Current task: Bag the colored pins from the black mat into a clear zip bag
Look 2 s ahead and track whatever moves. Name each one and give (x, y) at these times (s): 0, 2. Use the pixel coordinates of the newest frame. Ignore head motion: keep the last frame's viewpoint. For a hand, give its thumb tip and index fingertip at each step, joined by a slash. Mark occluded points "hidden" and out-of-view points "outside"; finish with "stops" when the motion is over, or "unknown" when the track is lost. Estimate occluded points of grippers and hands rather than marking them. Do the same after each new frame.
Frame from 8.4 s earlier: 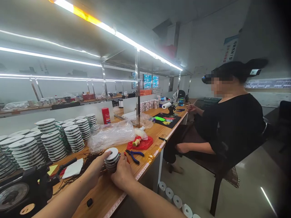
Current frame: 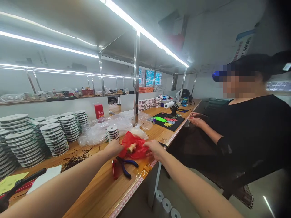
red plastic bag with food scrap: (134, 147) (93, 155)
left hand: (125, 146)/(121, 150) (75, 148)/(75, 148)
right hand: (144, 146)/(143, 146) (116, 135)/(112, 133)

